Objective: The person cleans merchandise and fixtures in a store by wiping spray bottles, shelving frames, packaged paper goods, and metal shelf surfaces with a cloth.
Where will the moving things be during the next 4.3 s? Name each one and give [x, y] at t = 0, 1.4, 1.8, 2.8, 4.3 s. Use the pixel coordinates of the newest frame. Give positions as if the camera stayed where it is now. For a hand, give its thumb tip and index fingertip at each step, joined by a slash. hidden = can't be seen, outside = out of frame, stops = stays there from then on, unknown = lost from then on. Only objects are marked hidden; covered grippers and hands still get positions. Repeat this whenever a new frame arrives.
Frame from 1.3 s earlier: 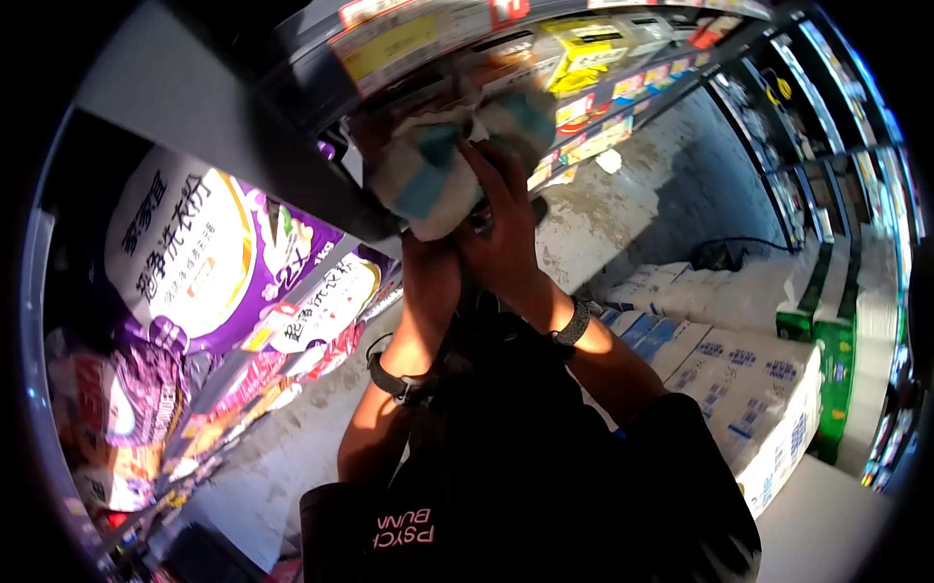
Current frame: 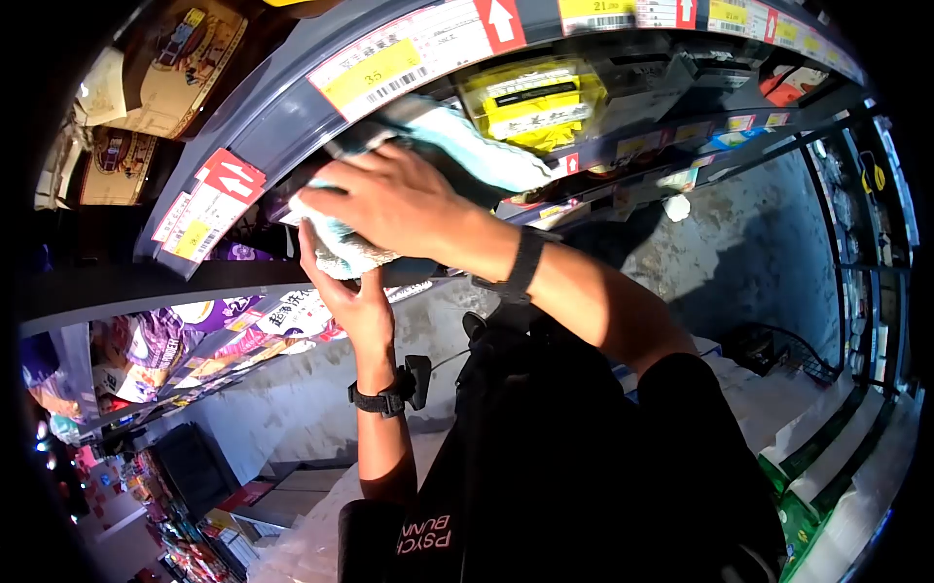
blue and white striped cloth: [416, 160] [327, 253] [538, 270] [750, 207] [838, 122]
left hand: [373, 248]/[304, 224] [340, 245]/[302, 228] [400, 286]/[377, 247] [731, 215]/[722, 202] [841, 122]/[828, 94]
right hand: [341, 210]/[310, 198] [326, 273]/[300, 249] [548, 245]/[552, 197] [772, 223]/[759, 200] [831, 122]/[840, 113]

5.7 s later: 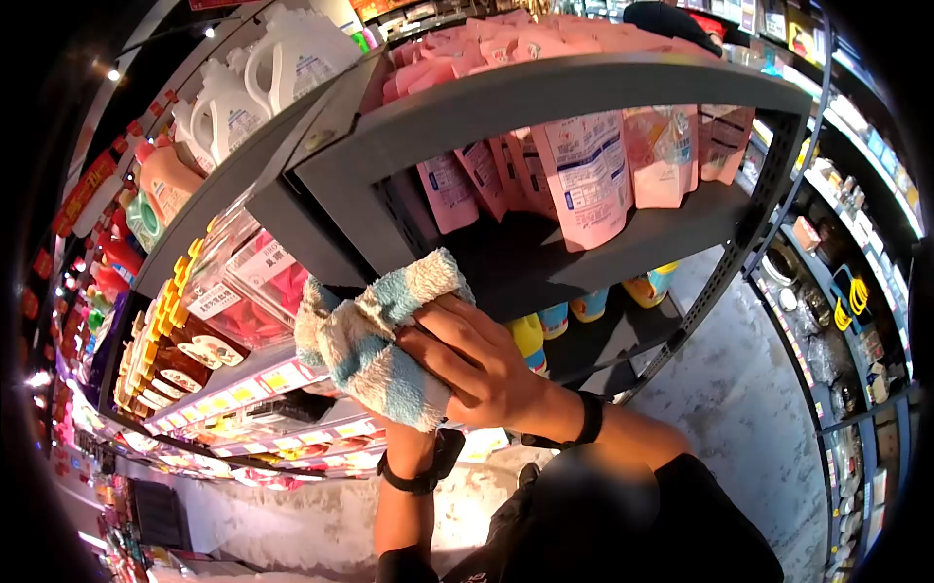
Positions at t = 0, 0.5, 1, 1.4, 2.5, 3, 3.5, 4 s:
blue and white striped cloth: [376, 332] [384, 311] [390, 310] [386, 264] [471, 392] [476, 391] [586, 408] [603, 335]
left hand: [410, 348]/[365, 317] [396, 312]/[338, 280] [426, 333]/[358, 290] [381, 273]/[314, 240] [486, 397]/[432, 381] [486, 393]/[440, 382] [565, 414]/[558, 398] [593, 375]/[590, 349]
right hand: [422, 377]/[400, 332] [402, 360]/[389, 303] [404, 356]/[400, 305] [340, 318]/[327, 266] [477, 421]/[479, 387] [494, 416]/[490, 385] [597, 418]/[596, 405] [606, 374]/[606, 346]

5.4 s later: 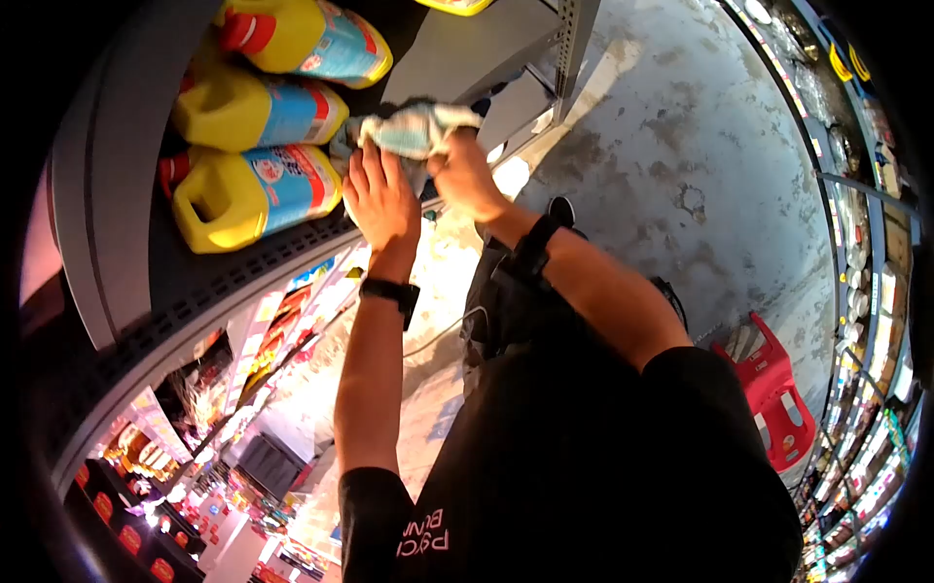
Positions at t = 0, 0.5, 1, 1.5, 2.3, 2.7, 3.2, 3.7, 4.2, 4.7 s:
blue and white striped cloth: [409, 134] [433, 120] [358, 367] [311, 424] [350, 389] [328, 382] [322, 431] [298, 457] [319, 502] [307, 564]
left hand: [399, 168]/[383, 139] [450, 158]/[435, 130] [285, 535]/[258, 517] [304, 535]/[302, 536] [349, 410]/[337, 370] [310, 386]/[326, 363] [290, 439]/[286, 432] [306, 480]/[295, 457] [337, 524]/[335, 518] [334, 557]/[341, 562]
right hand: [430, 159]/[424, 133] [459, 147]/[464, 132] [337, 326]/[328, 321] [287, 410]/[287, 405] [347, 360]/[338, 319] [341, 392]/[325, 370] [326, 409]/[320, 387] [275, 440]/[268, 437] [302, 489]/[305, 482] [294, 572]/[302, 578]

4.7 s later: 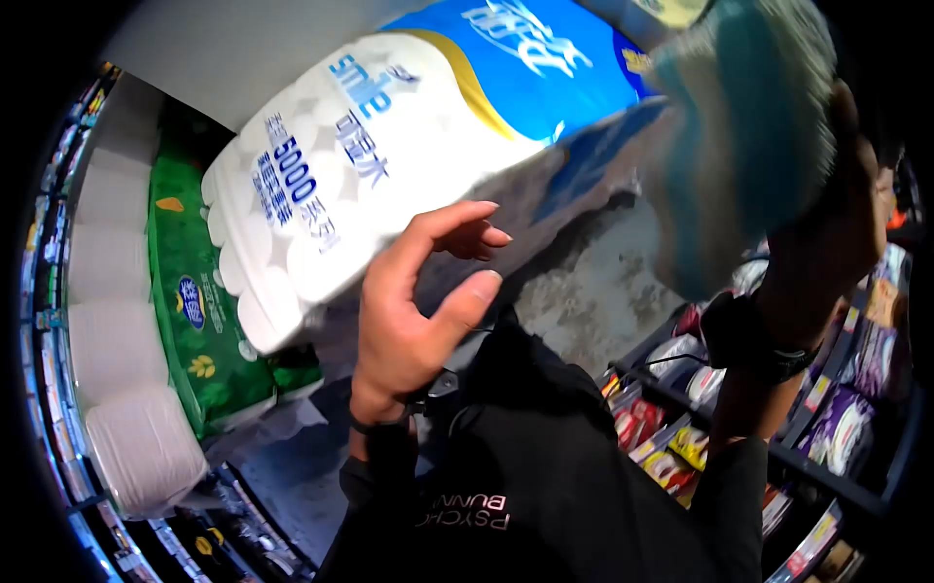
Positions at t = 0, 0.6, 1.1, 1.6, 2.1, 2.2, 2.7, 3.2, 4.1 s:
blue and white striped cloth: [737, 138] [405, 102] [510, 68] [420, 108] [297, 205] [302, 201] [306, 193] [407, 116] [486, 57]
left hand: [490, 281]/[484, 208] [460, 131]/[445, 102] [406, 74]/[389, 96] [433, 142]/[381, 103] [275, 195]/[232, 193] [286, 200]/[243, 191] [298, 207]/[244, 168] [405, 145]/[348, 96] [396, 103]/[375, 107]
right hand: [836, 119]/[795, 46] [542, 126]/[477, 86] [496, 3]/outside [484, 122]/[418, 99] [300, 188]/[258, 176] [310, 189]/[267, 175] [330, 166]/[257, 151] [463, 112]/[365, 90] outside

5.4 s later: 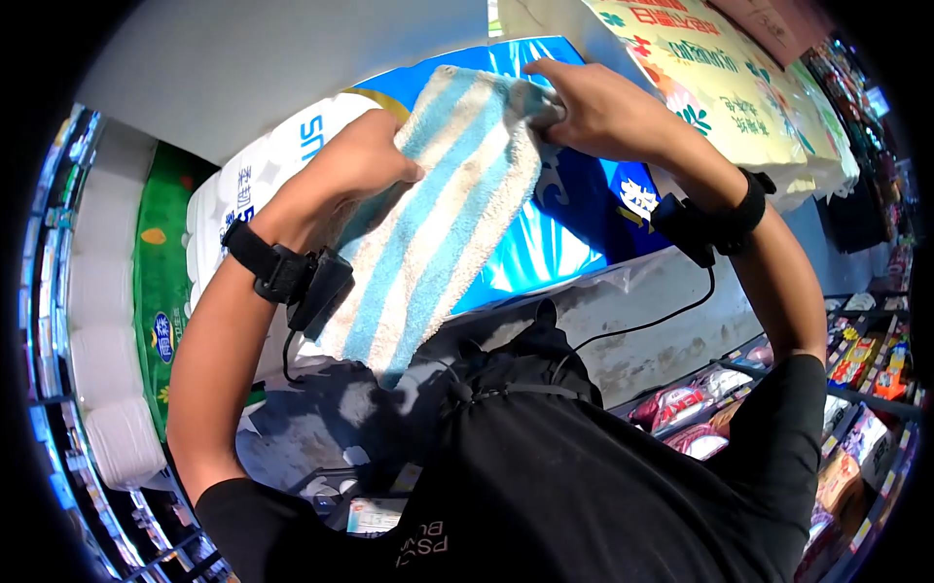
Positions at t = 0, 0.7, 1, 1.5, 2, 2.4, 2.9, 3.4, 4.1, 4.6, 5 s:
blue and white striped cloth: [435, 211] [373, 60] [399, 86] [405, 260] [385, 283] [354, 261] [395, 232] [492, 208] [546, 154] [583, 138] [538, 118]

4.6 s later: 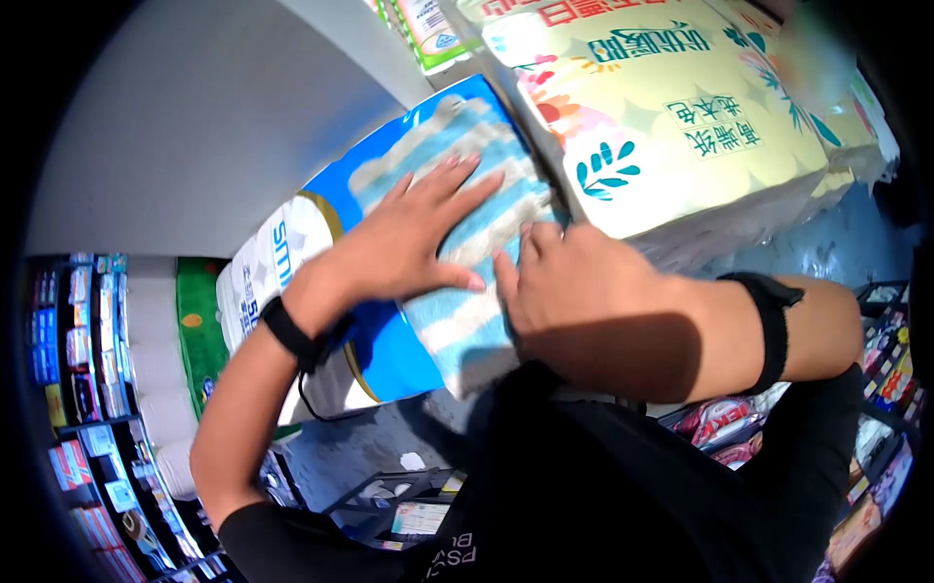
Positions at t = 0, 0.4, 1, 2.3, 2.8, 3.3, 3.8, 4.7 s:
blue and white striped cloth: [464, 233] [449, 196] [414, 237] [245, 299] [267, 384] [282, 389] [323, 339] [806, 133]
left hand: [478, 286]/[496, 176] [448, 210]/[420, 127] [382, 225]/[363, 170] [228, 319]/[219, 289] [260, 399]/[245, 357] [278, 407]/[259, 374] [318, 368]/[295, 323] [743, 149]/[702, 76]
right hand: [550, 317]/[527, 263] [512, 215]/[445, 139] [424, 208]/[393, 165] [252, 327]/[239, 283] [283, 427]/[267, 378] [318, 400]/[282, 388] [359, 354]/[320, 323] [871, 162]/[822, 104]

